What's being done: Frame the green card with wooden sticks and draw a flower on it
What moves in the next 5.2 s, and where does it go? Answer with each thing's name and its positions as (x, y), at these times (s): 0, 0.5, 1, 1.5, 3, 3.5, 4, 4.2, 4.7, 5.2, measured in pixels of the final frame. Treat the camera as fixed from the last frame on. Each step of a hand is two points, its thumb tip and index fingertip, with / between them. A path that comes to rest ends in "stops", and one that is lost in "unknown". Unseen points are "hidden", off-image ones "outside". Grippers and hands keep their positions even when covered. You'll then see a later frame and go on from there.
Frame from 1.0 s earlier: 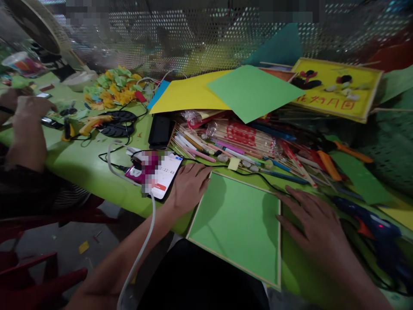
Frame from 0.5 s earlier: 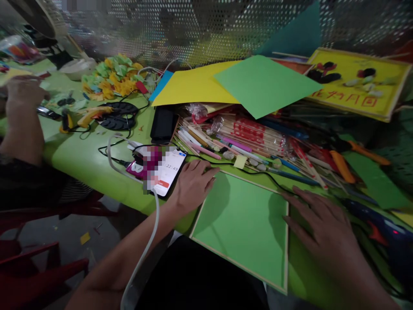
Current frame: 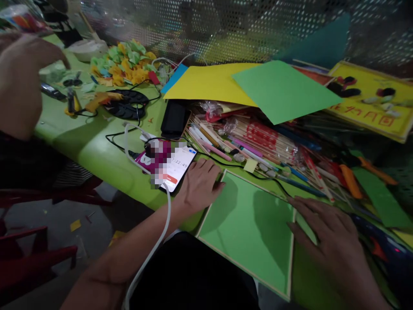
orange flower card with stick frame: (315, 77) (315, 77) (315, 77) (315, 77) (281, 92) (283, 106) (291, 124) (289, 129) (277, 140) (279, 134)
light green paper sheet: (281, 90) (281, 90) (281, 90) (281, 90) (269, 58) (271, 71) (244, 79) stops
left hand: (221, 181)/(219, 175) (220, 183)/(216, 179) (230, 190)/(235, 171) (236, 195)/(242, 173) (251, 149)/(253, 145) (249, 144)/(254, 134) (252, 129)/(256, 116) (242, 133)/(245, 126) (237, 140)/(239, 130) (238, 140)/(241, 128)
right hand: (293, 220)/(288, 195) (241, 191)/(237, 177) (297, 207)/(298, 179) (287, 231)/(292, 202) (293, 80)/(317, 34) (322, 92)/(332, 51) (334, 155)/(315, 150) (322, 164)/(307, 158) (302, 169)/(302, 152) (306, 160)/(305, 139)

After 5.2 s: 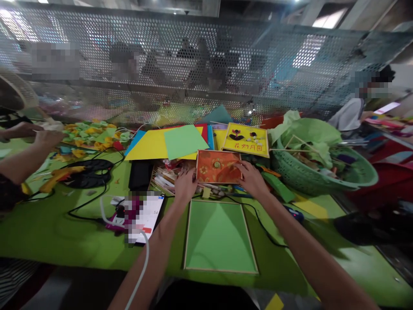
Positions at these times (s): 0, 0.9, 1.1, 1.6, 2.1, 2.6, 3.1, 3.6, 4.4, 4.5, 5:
blue marker pen: (237, 195) (237, 195) (237, 195) (237, 195) (242, 196) (247, 216) (242, 212) (236, 228) (279, 231) (286, 232) (257, 221)
left hand: (195, 179)/(195, 170) (193, 181)/(195, 173) (198, 191)/(200, 185) (210, 251)/(214, 229) (210, 246)/(215, 228) (228, 223)/(229, 217) (230, 224)/(230, 224) (224, 224)/(227, 219) (209, 247)/(208, 255) (202, 249)/(201, 254) (208, 262)/(209, 264)
right hand: (240, 179)/(233, 166) (272, 207)/(266, 197) (281, 215)/(275, 207) (247, 197)/(242, 195) (250, 196)/(245, 195) (240, 220)/(242, 215) (239, 220)/(239, 214) (246, 230)/(237, 220) unknown

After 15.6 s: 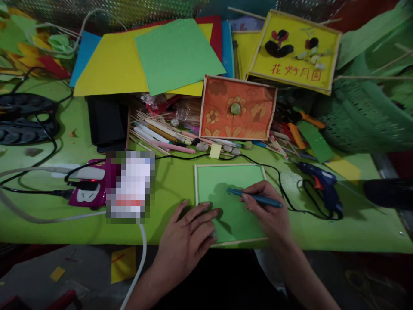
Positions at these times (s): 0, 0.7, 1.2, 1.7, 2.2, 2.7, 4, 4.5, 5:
right hand: (242, 193)/(247, 195) (245, 193)/(250, 195) (247, 191)/(251, 194) (246, 191)/(251, 195) (251, 193)/(254, 196) (249, 194)/(254, 198) (249, 197)/(252, 200) (245, 197)/(249, 199) (243, 199)/(247, 202)

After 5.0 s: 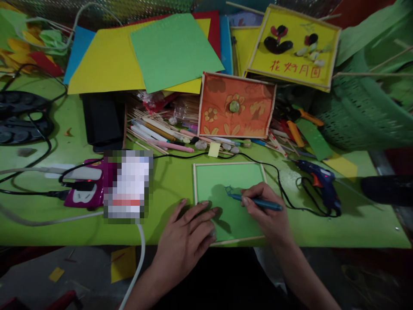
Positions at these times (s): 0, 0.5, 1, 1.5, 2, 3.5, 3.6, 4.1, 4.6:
blue marker pen: (256, 201) (256, 201) (266, 194) (267, 188) (254, 191) (252, 190) (252, 190) (254, 189) (258, 190)
left hand: (210, 229)/(215, 230) (211, 230)/(214, 230) (211, 230)/(215, 231) (218, 230)/(218, 230) (219, 223)/(218, 220) stops
right hand: (242, 197)/(246, 201) (243, 198)/(247, 200) (257, 193)/(259, 187) (258, 185)/(258, 182) (243, 189)/(248, 188) (240, 188)/(245, 188) (240, 187)/(245, 187) (243, 186)/(247, 187) (247, 187)/(252, 189)

